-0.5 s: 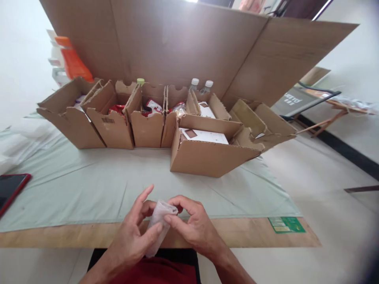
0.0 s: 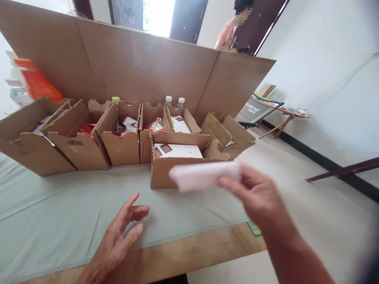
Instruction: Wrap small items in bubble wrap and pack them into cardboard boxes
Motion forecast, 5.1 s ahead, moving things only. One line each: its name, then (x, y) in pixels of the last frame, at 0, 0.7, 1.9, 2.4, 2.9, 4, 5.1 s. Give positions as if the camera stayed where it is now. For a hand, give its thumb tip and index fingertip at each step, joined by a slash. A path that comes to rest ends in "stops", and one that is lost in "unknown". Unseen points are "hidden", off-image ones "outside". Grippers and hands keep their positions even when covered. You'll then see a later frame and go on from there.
bubble wrap piece: (204, 175) (209, 152) (187, 186) (185, 182) (183, 178) hidden hidden
cardboard box holding a white carton: (182, 159) (182, 159) (154, 196) (151, 195) (154, 187) (230, 180) (223, 159)
left hand: (141, 223)/(137, 196) (143, 222)/(149, 214) (123, 225)/(117, 203) (116, 232)/(114, 206) (120, 236)/(112, 212) (200, 190)/(189, 169) (205, 203)/(201, 181)
right hand: (216, 175)/(216, 175) (214, 146)/(213, 147) (189, 208)/(188, 195) (186, 215)/(187, 202) (185, 213)/(187, 198) unknown

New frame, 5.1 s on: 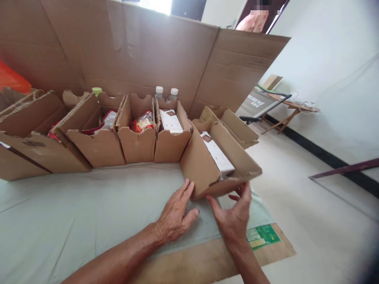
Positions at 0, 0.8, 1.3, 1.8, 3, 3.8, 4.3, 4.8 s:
cardboard box holding a white carton: (216, 162) (203, 135) (176, 135) stops
cardboard box holding a white carton: (172, 131) (172, 131) (172, 141) (213, 215) (141, 170) (157, 153) stops
left hand: (195, 211)/(192, 184) (193, 210)/(193, 185) (180, 218)/(180, 188) (162, 231)/(153, 192) (116, 205)/(105, 184) (77, 216)/(72, 191) outside outside
right hand: (206, 191)/(243, 177) (198, 168)/(199, 155) (182, 153)/(178, 153) (261, 279)/(273, 238) (170, 188)/(171, 176) unknown

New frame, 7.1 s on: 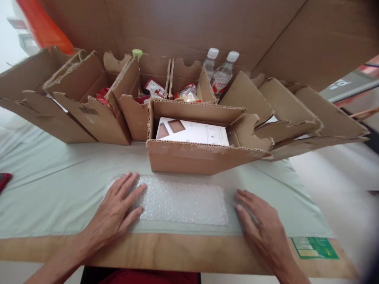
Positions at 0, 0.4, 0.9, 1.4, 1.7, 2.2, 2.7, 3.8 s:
bubble wrap piece: (175, 202) (162, 216) (119, 250) (99, 256) (104, 213) (90, 222) (87, 217) (87, 273)
left hand: (136, 202)/(142, 185) (108, 198)/(108, 197) (122, 162)/(126, 145) (107, 272)/(120, 254) (119, 207)/(115, 179) (109, 250)/(114, 229) (106, 227)/(106, 209) (120, 243)/(116, 204)
right hand: (236, 206)/(231, 194) (211, 202)/(211, 202) outside/(161, 234) outside/(160, 227) (149, 243)/(138, 229) (141, 227)/(130, 229) (133, 225)/(123, 220) (136, 253)/(137, 213)

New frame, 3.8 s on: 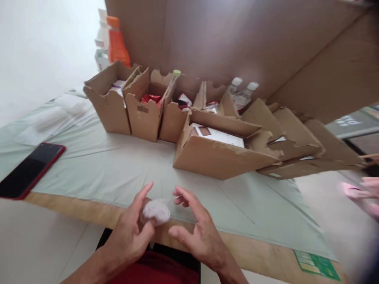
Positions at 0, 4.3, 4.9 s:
red-cased smartphone: (31, 170) (46, 164) (53, 163)
left hand: (153, 214)/(154, 183) (41, 171)/(15, 155) (162, 184)/(158, 150)

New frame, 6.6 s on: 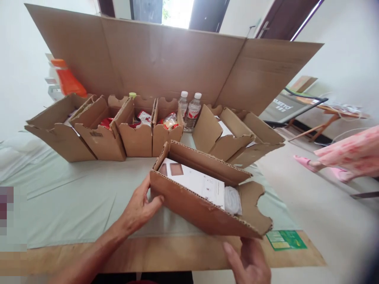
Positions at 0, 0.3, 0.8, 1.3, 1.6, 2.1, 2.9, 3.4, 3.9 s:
cardboard box holding a white carton: (204, 192) (203, 194) (215, 174) (213, 162) (205, 150) (198, 137) (199, 126) stops
bubble wrap piece: (232, 201) (230, 203) (233, 190) (221, 180) (209, 159) hidden hidden hidden hidden
cardboard box holding a snack bag: (168, 126) (168, 126) (168, 126) (168, 126) (168, 126) (168, 126) (167, 126) (176, 172) (214, 193)
left hand: (161, 193)/(163, 171) (167, 198)/(153, 176) (204, 214)/(190, 174) (196, 199)/(189, 170) (188, 176)/(185, 159) (188, 165)/(182, 152) (152, 220)/(158, 209) (119, 221)/(126, 213) (165, 215)/(161, 185)
right hand: (226, 235)/(237, 216) (230, 215)/(231, 199) (225, 206)/(223, 204) (219, 194)/(221, 197) (209, 176)/(212, 181) (203, 159)/(205, 167) (173, 138)/(172, 123) (206, 205)/(198, 200) (235, 234)/(239, 220)

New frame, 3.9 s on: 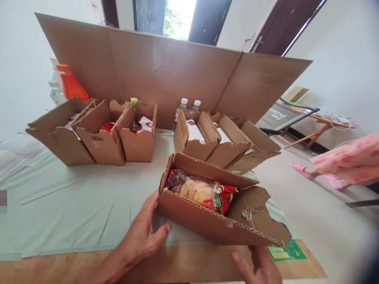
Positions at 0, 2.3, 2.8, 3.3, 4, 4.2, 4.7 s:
cardboard box holding a snack bag: (213, 201) (207, 166) (207, 166) (207, 166) (207, 166) (207, 166) (215, 174)
bubble wrap piece: outside outside outside (69, 202) (186, 207) (199, 209) (233, 218)
left hand: (163, 224)/(159, 191) (11, 175)/(22, 166) outside (56, 212)/(76, 193) (132, 147)/(140, 137) (148, 155)/(157, 139) (188, 200)/(180, 169)

